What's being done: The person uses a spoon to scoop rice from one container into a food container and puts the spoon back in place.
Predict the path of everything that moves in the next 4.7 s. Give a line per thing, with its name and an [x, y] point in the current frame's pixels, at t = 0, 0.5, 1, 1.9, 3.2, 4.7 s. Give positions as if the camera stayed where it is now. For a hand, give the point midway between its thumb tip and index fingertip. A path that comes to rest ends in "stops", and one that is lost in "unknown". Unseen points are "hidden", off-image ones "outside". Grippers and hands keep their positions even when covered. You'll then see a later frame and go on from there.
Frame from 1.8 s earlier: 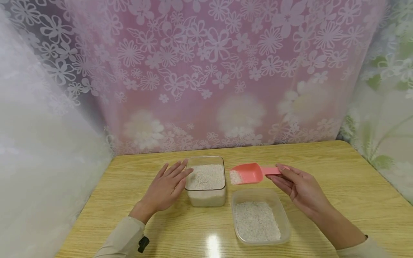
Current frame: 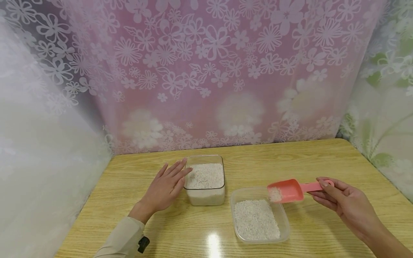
pink plastic scoop: [294, 191] [295, 195] [294, 199] [291, 198] [252, 159] [214, 168]
right hand: [324, 181] [326, 184] [324, 188] [317, 185] [280, 154] [229, 153]

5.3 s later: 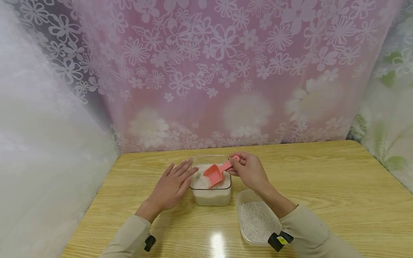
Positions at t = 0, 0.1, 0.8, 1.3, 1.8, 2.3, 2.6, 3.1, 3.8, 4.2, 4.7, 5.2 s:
pink plastic scoop: [217, 172] [217, 172] [221, 174] [231, 168] [259, 171] [278, 192] [282, 207] [282, 219] [274, 222] [287, 218] [274, 183] [246, 164]
right hand: [234, 158] [234, 159] [246, 161] [258, 159] [286, 163] [306, 181] [309, 190] [305, 199] [298, 201] [311, 196] [302, 170] [272, 154]

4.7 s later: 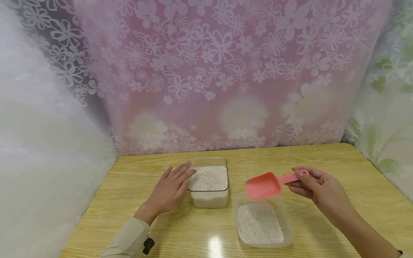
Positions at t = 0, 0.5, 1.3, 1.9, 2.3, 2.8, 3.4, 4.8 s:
pink plastic scoop: [270, 184] [243, 166] [220, 176] [218, 176] [213, 178] [213, 179] [220, 174] [269, 184]
right hand: [297, 172] [268, 156] [237, 162] [235, 165] [229, 167] [232, 168] [244, 164] [298, 178]

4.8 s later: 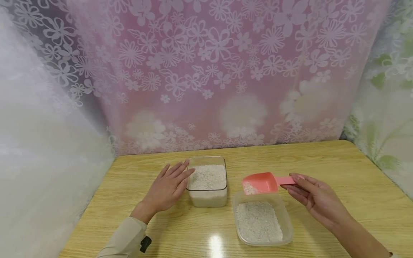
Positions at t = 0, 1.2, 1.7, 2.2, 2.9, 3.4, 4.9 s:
pink plastic scoop: [268, 183] [286, 216] [289, 215] [292, 214] [293, 190] [269, 163] [218, 172]
right hand: [296, 176] [313, 197] [316, 196] [318, 196] [323, 180] [301, 160] [241, 162]

